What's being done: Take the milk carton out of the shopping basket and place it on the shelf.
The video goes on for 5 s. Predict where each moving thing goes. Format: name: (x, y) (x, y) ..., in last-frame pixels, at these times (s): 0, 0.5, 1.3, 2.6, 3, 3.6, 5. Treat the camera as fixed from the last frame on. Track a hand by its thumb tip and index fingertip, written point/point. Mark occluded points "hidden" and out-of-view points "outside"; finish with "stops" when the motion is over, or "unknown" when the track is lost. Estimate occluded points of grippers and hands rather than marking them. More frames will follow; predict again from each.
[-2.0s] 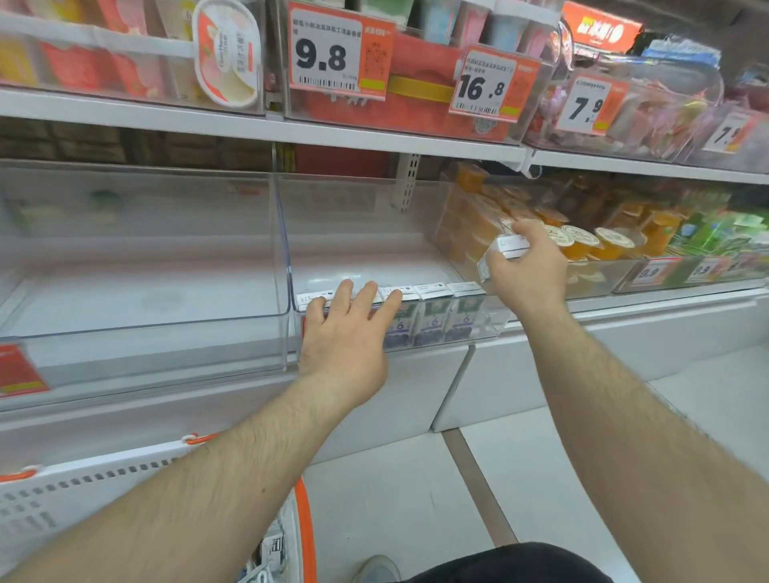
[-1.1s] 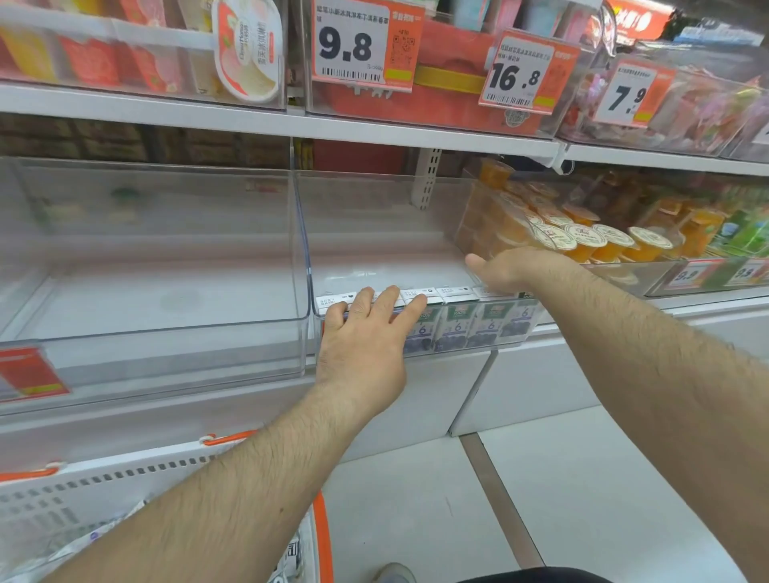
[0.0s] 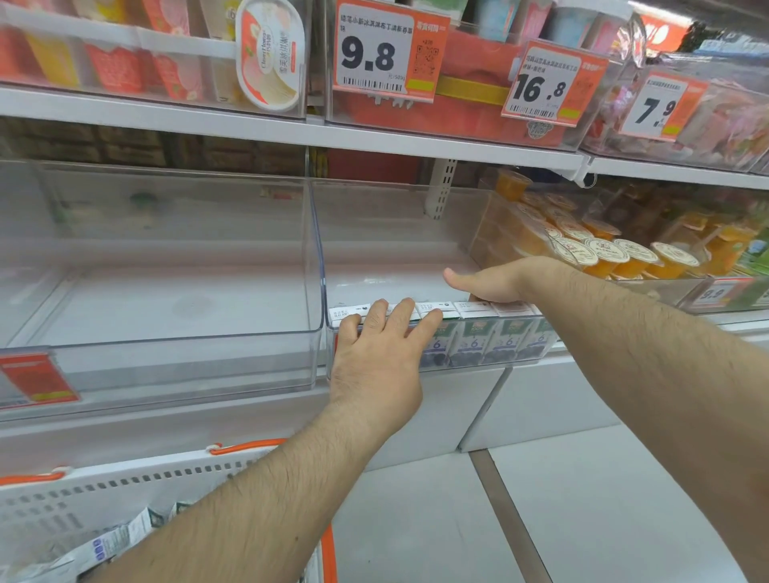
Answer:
purple grape juice carton: hidden hidden hidden hidden hidden outside (168, 377)
orange juice carton: hidden hidden hidden hidden hidden outside (83, 452)
left hand: (401, 353)/(435, 291) (403, 353)/(434, 293) (340, 341)/(347, 307) (308, 381)/(295, 337) (113, 545)/(124, 516) outside (157, 466)/(127, 321)
right hand: (440, 270)/(469, 296) (392, 264)/(423, 310) (329, 258)/(357, 306) (392, 291)/(413, 321) (209, 499)/(239, 518) outside/(242, 551) (194, 355)/(160, 395)

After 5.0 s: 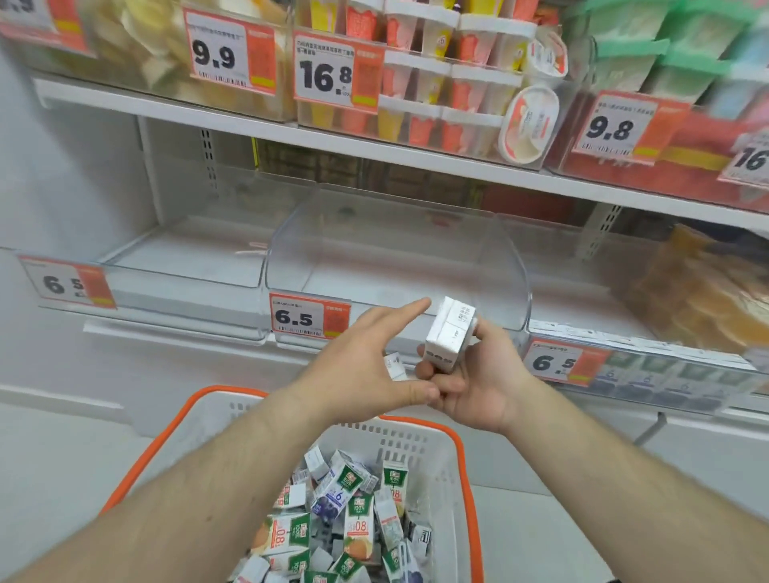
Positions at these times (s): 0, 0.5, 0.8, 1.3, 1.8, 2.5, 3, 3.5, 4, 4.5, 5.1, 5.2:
purple grape juice carton: (449, 333) (481, 323) (517, 327) (590, 273) (533, 323) (531, 315) (535, 316) stops
orange juice carton: (395, 367) (443, 334) (450, 348) (459, 369) (468, 389) (498, 355) (488, 358) (472, 336) (433, 302) (365, 282) (331, 275) (326, 286)
left hand: (436, 388)/(430, 292) (492, 355)/(482, 332) (516, 347)/(490, 325) (521, 343)/(509, 287) (519, 347)/(519, 304) (524, 323)/(554, 315) (522, 319)/(530, 300) (502, 279)/(496, 285) (423, 254)/(436, 234) (352, 312)/(361, 275) (284, 306)/(284, 270) (280, 307)/(280, 286)
right hand: (446, 326)/(424, 346) (499, 304)/(468, 352) (519, 287)/(516, 323) (597, 266)/(601, 250) (528, 305)/(525, 325) (517, 299)/(514, 319) (521, 303)/(518, 320) (569, 246)/(554, 245) (399, 322)/(437, 250) (338, 286)/(370, 246) (320, 253)/(331, 268) (306, 272)/(321, 279)

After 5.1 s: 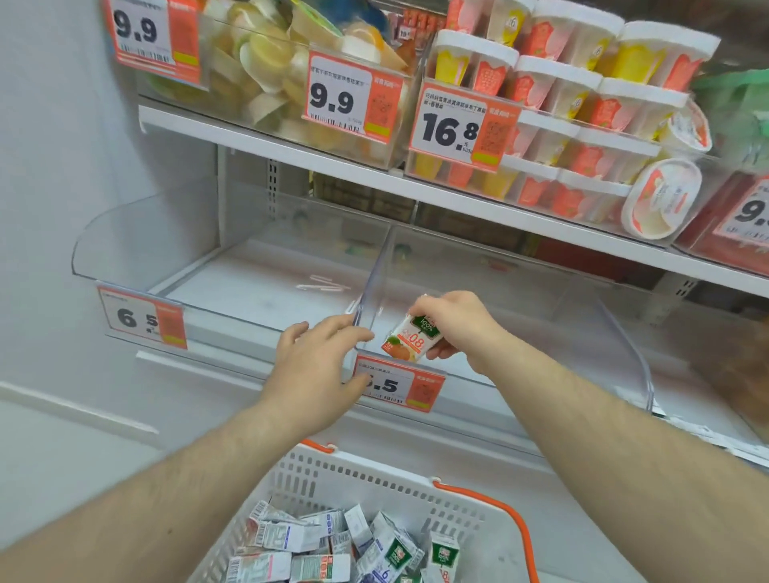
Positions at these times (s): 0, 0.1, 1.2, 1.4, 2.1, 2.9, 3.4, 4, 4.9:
orange juice carton: (415, 333) (407, 343) (382, 353) (385, 349) (382, 354) (379, 370) stops
purple grape juice carton: (390, 559) (390, 559) (390, 559) (390, 559) (390, 559) (390, 559) (381, 562) (432, 493) (481, 437)
orange juice carton: hidden hidden hidden hidden hidden hidden (346, 561) (372, 491) (418, 454)
left hand: (370, 368)/(371, 326) (364, 367)/(366, 343) (365, 359)/(363, 343) (368, 360)/(364, 348) (361, 371)/(356, 345) (324, 555)/(345, 536) (341, 566)/(354, 541) (375, 471)/(397, 451) (481, 488)/(444, 439)
right hand: (411, 311)/(419, 327) (392, 328)/(405, 336) (378, 340)/(369, 364) (384, 334)/(375, 359) (363, 347)/(390, 372) (409, 532)/(411, 542) (379, 551)/(410, 525) (412, 508)/(450, 432) (455, 437)/(508, 375)

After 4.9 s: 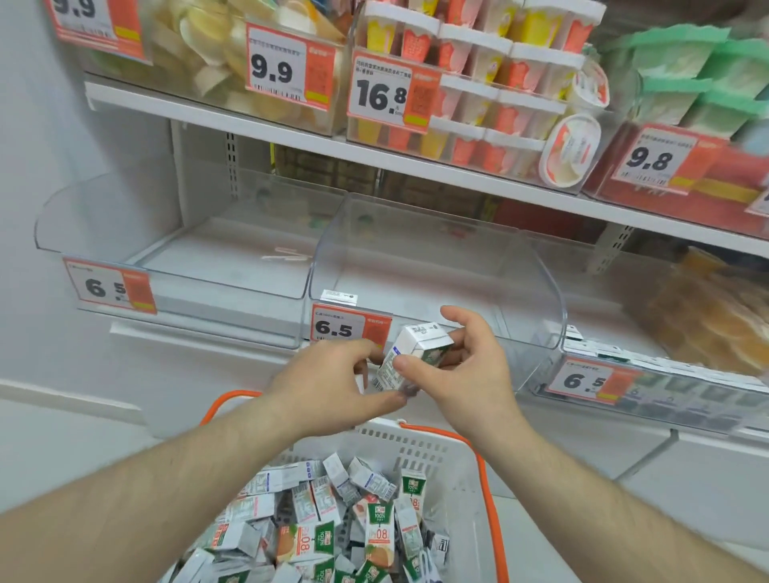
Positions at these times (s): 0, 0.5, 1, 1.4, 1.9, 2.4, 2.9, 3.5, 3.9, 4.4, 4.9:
purple grape juice carton: (415, 357) (595, 324) (621, 323) (599, 336) stops
orange juice carton: (364, 376) (534, 354) (557, 400) (556, 402) (559, 400) (535, 373) (505, 341) (491, 329) (431, 301) (434, 279) (374, 305)
left hand: (413, 393)/(388, 365) (568, 336)/(559, 333) (561, 364)/(569, 327) (559, 365)/(567, 332) (564, 364)/(572, 332) (544, 320)/(554, 314) (480, 282)/(501, 304) (491, 359)/(481, 306) (450, 323)/(432, 282) (370, 301)/(335, 256) (353, 330)/(333, 300)
right hand: (393, 359)/(437, 306) (599, 288)/(587, 303) (617, 310)/(630, 294) (591, 337)/(574, 345) (607, 320)/(591, 328) (635, 286)/(620, 317) (499, 363)/(494, 352) (493, 354)/(466, 335) (480, 296)/(469, 300) (436, 285)/(434, 265) (385, 321)/(379, 318)

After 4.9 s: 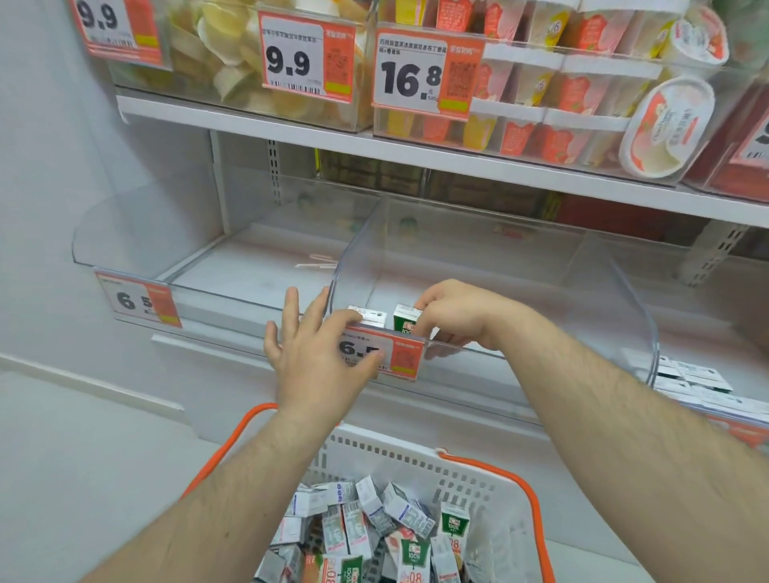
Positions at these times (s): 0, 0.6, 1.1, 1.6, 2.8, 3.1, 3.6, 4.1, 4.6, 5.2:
orange juice carton: (408, 323) (407, 345) stops
purple grape juice carton: hidden hidden outside outside (468, 504) (526, 466) (652, 400) outside outside (749, 386)
orange juice carton: hidden hidden hidden hidden (376, 474) (404, 461) (524, 428) (608, 433) (608, 442) (609, 452)
left hand: (382, 352)/(361, 317) (380, 351)/(361, 315) (368, 382)/(368, 327) outside/(335, 578) (360, 484)/(385, 460) (437, 401)/(454, 458) (612, 421)/(574, 409) (684, 383)/(675, 332) (647, 406)/(663, 365) (654, 405)/(665, 364)
right hand: (420, 343)/(414, 338) (376, 296)/(387, 345) (387, 278)/(418, 304) (387, 562)/(398, 575) (452, 547)/(454, 386) (498, 500)/(512, 355) (628, 439)/(712, 297) outside (767, 359)/outside (759, 364)/(731, 378)

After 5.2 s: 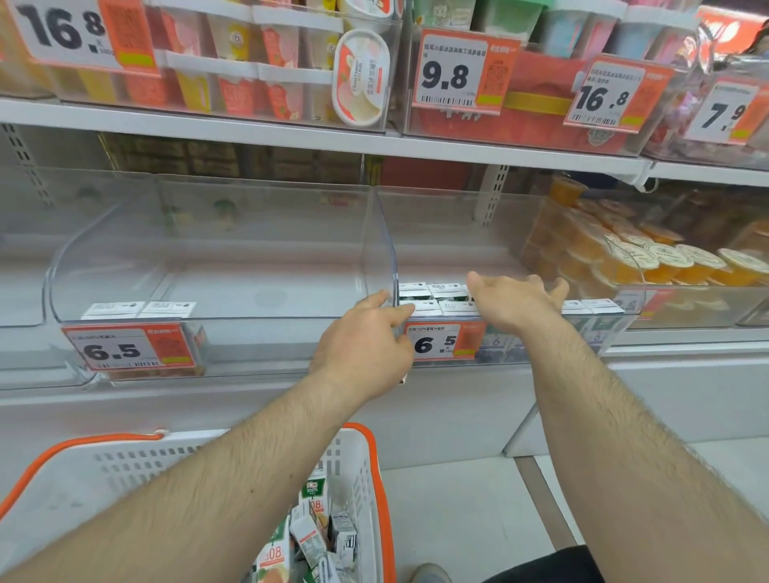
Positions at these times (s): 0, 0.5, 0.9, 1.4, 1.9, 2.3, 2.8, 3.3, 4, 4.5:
orange juice carton: (402, 376) (362, 363) (311, 344) (210, 313) (231, 337) (224, 338) (227, 327) stops
purple grape juice carton: outside outside outside outside outside outside outside outside (178, 506) (41, 431)
purple grape juice carton: outside outside outside outside outside outside outside outside (188, 522) outside
left hand: (400, 326)/(411, 289) (344, 290)/(359, 299) (272, 316)/(288, 300) (225, 341)/(214, 294) (194, 365)/(164, 311) (194, 364)/(163, 307) (152, 429)/(135, 388) outside (155, 472)/(156, 468) (39, 371)/(66, 363)
right hand: (480, 273)/(478, 290) (461, 257)/(448, 287) (310, 363)/(311, 325) (186, 305)/(200, 303) (212, 301)/(241, 317) (207, 295)/(216, 321) (164, 394)/(184, 398) outside (208, 540)/(209, 456) (26, 430)/(47, 338)

